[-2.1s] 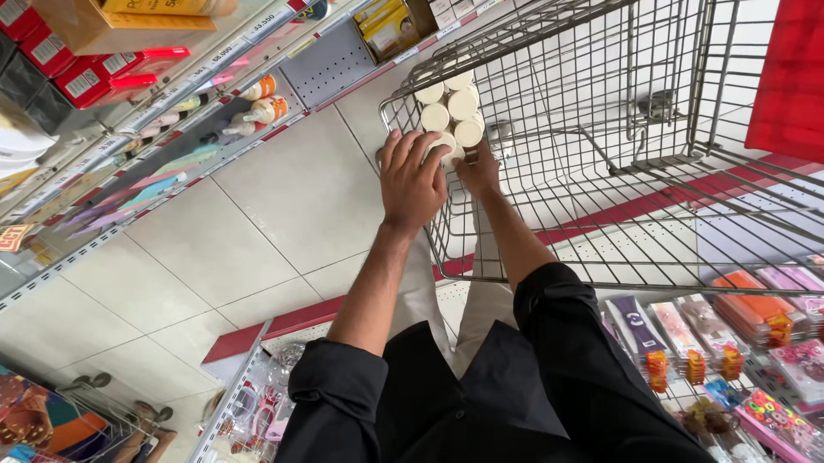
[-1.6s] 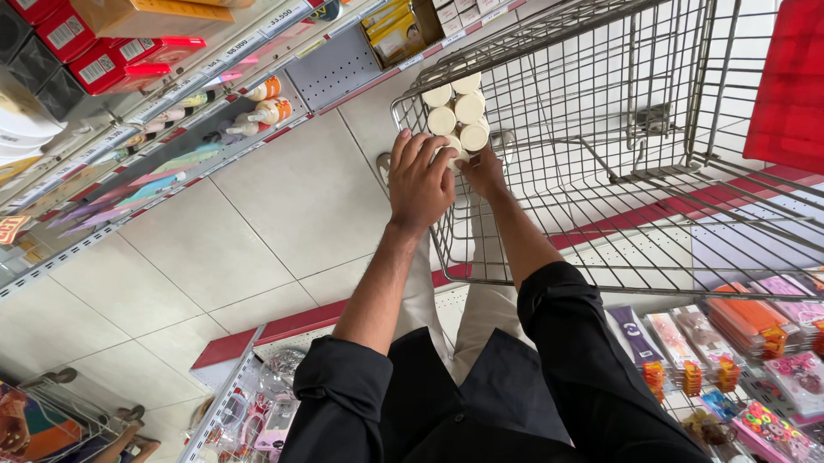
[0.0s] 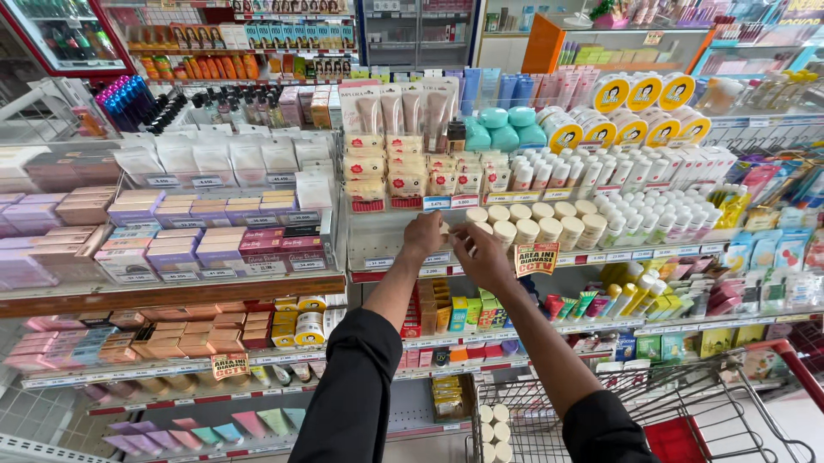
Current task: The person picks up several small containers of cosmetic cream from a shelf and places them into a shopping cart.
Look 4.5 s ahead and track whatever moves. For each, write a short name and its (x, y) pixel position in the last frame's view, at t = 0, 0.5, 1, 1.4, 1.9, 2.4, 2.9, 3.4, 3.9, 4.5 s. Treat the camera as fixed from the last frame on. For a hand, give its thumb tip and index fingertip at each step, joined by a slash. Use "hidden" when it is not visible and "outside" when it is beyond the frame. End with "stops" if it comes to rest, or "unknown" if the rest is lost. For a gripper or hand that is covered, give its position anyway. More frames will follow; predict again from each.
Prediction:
small cream-colored cosmetic jar: (444, 230) (488, 281) (552, 441) outside outside outside stops
left hand: (449, 235)/(441, 227) (500, 289)/(487, 264) (512, 420)/(494, 382) (494, 422)/(479, 396) (490, 424)/(476, 396) (492, 423)/(477, 394) (492, 422)/(479, 393) (495, 421)/(480, 392) (487, 393)/(476, 373) (496, 244)/(492, 229)
right hand: (454, 239)/(451, 230) (487, 271)/(483, 265) (554, 437)/(547, 427) outside outside outside outside outside (547, 413)/(545, 415) (503, 241)/(504, 232)

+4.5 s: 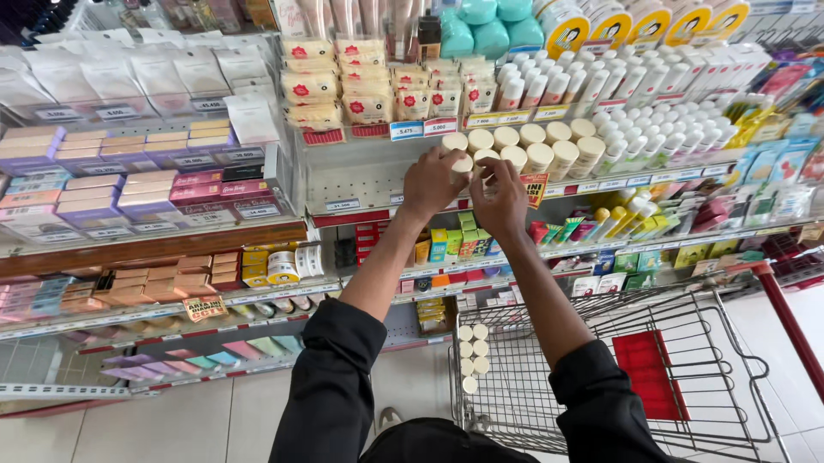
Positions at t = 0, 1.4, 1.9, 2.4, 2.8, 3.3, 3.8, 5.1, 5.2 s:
small cream-colored cosmetic jar: (461, 163) (524, 378) (475, 391) (480, 380) (481, 379) (486, 373) (487, 383) stops
left hand: (470, 176)/(466, 158) (491, 361)/(493, 355) (484, 364)/(485, 362) (487, 360)/(487, 361) (486, 361)/(486, 361) (487, 360)/(486, 358) (488, 360)/(487, 360) (484, 403)/(484, 394) (480, 404)/(479, 394)
right hand: (477, 176)/(478, 165) (524, 380)/(529, 376) (472, 394)/(478, 389) (473, 381)/(479, 379) (472, 379)/(479, 378) (477, 374)/(485, 373) (477, 387)/(485, 383) (484, 390)/(491, 383) (484, 389)/(487, 382)

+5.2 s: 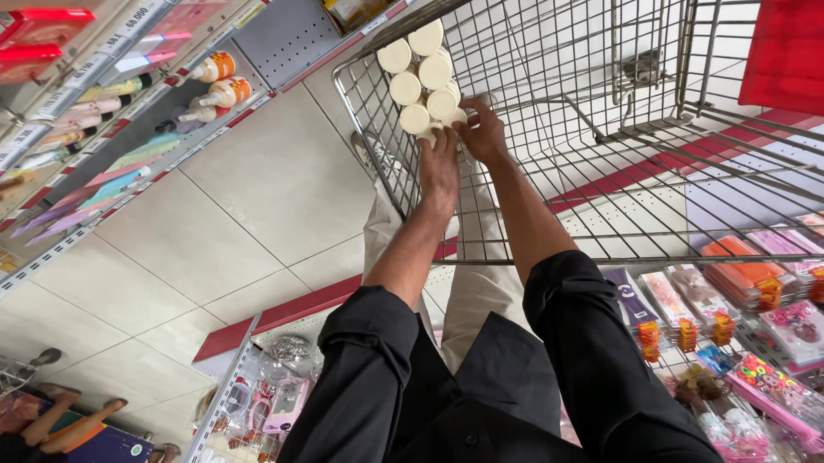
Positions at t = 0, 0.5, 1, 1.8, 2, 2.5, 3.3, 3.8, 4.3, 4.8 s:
small cream-colored cosmetic jar: hidden hidden hidden hidden hidden hidden (491, 148) (453, 121) (452, 119) (458, 107)
left hand: (449, 165)/(447, 142) (450, 171)/(446, 144) (481, 194)/(476, 168) unknown
right hand: (457, 121)/(462, 104) (454, 128)/(458, 102) (481, 140)/(490, 109) unknown

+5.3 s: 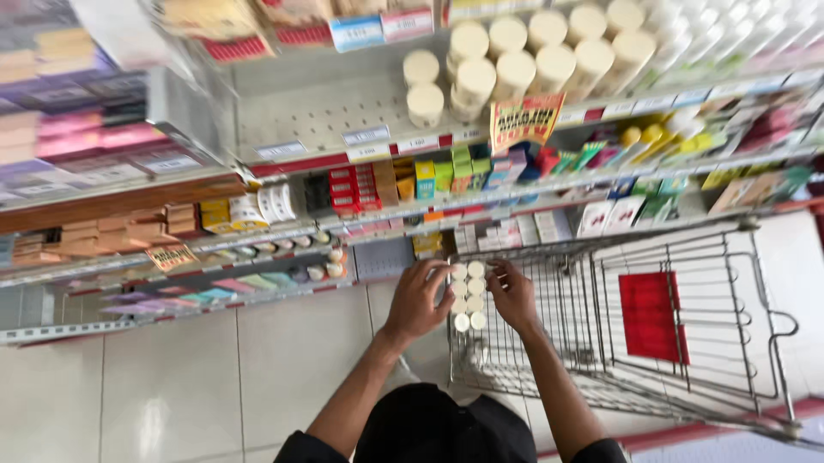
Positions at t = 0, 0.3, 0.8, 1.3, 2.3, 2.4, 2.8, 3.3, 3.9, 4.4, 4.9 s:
small cream-colored cosmetic jar: (425, 102) (433, 100) (436, 70) (445, 83) (479, 329) (474, 329) (470, 322) (468, 322) (467, 321) (465, 317) (470, 322)
left hand: (449, 289)/(456, 269) (444, 108)/(434, 77) (466, 101)/(418, 58) (454, 109)/(437, 63) (475, 335)/(476, 333) (476, 336)/(479, 334) (479, 331)/(482, 329) (479, 329)/(482, 327) (477, 330)/(481, 328) (475, 346)/(470, 333) (477, 368)/(486, 332)
right hand: (493, 274)/(490, 265) (473, 169)/(471, 150) (465, 174)/(465, 154) (483, 155)/(496, 119) (477, 333)/(482, 315) (472, 334)/(477, 314) (465, 328)/(477, 310) (461, 332)/(474, 311) (467, 329)/(474, 310) (469, 330)/(473, 315) (499, 311)/(508, 292)

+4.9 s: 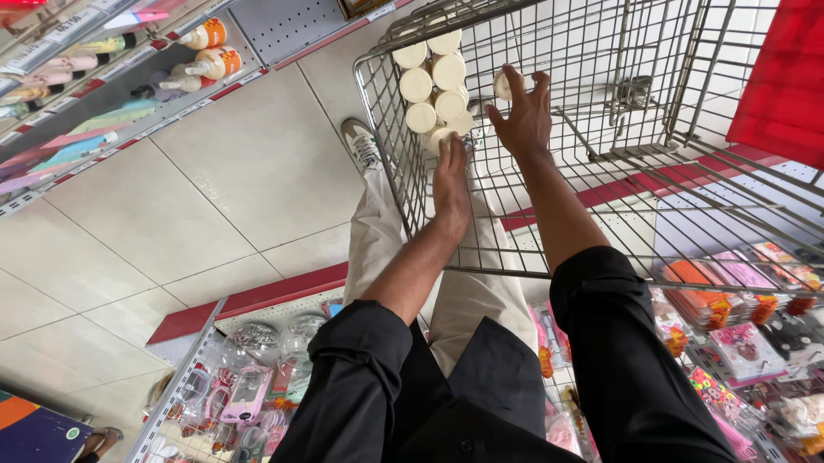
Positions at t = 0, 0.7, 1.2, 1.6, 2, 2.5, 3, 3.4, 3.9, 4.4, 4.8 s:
small cream-colored cosmetic jar: (506, 85) (492, 124) (472, 127) (470, 131) (469, 131) (466, 130) (471, 134) (477, 137) (494, 116) (466, 150) (470, 150)
small cream-colored cosmetic jar: hidden (429, 145) (448, 189) (439, 171) (437, 165) (439, 156) (438, 153) (438, 154) (439, 156) stops
left hand: (457, 208)/(468, 149) (452, 161)/(451, 138) (459, 203)/(469, 180) (457, 176)/(454, 162) (449, 176)/(454, 156) (456, 181)/(455, 158) (455, 183)/(456, 164) (453, 184)/(458, 162) (454, 180)/(452, 161) (456, 189)/(449, 175) (474, 196)/(466, 186)
right hand: (489, 108)/(506, 66) (483, 145)/(496, 108) (456, 142)/(475, 104) (468, 135)/(474, 109) (465, 133)/(474, 107) (459, 133)/(470, 106) (469, 132)/(485, 115) (477, 137)/(485, 120) (494, 115)/(503, 102) (467, 153)/(476, 139) (477, 149)/(490, 130)

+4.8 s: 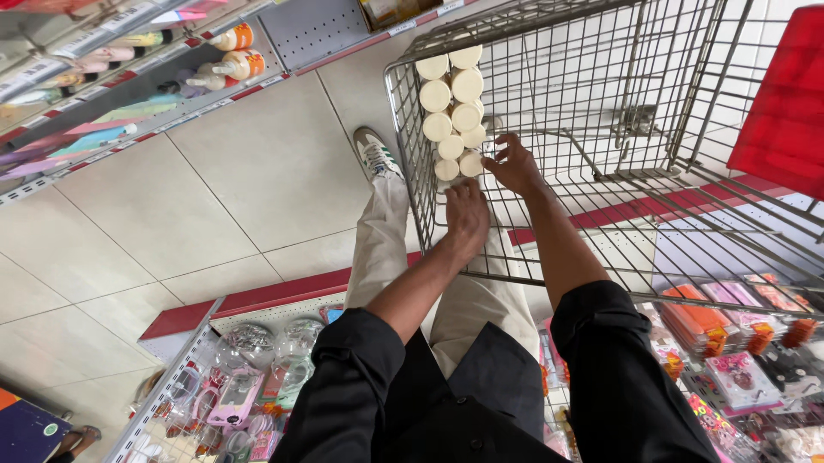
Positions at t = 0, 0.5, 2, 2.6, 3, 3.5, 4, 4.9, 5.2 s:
small cream-colored cosmetic jar: (451, 147) (451, 147) (451, 147) (451, 147) (451, 147) (459, 134) (459, 139) (469, 130) (468, 130)
small cream-colored cosmetic jar: hidden hidden hidden (444, 222) (541, 161) (498, 143) (501, 136) (500, 130) (500, 138)
left hand: (476, 207)/(469, 196) (381, 283)/(393, 254) unknown
right hand: (481, 161)/(495, 144) (496, 186)/(497, 172) unknown

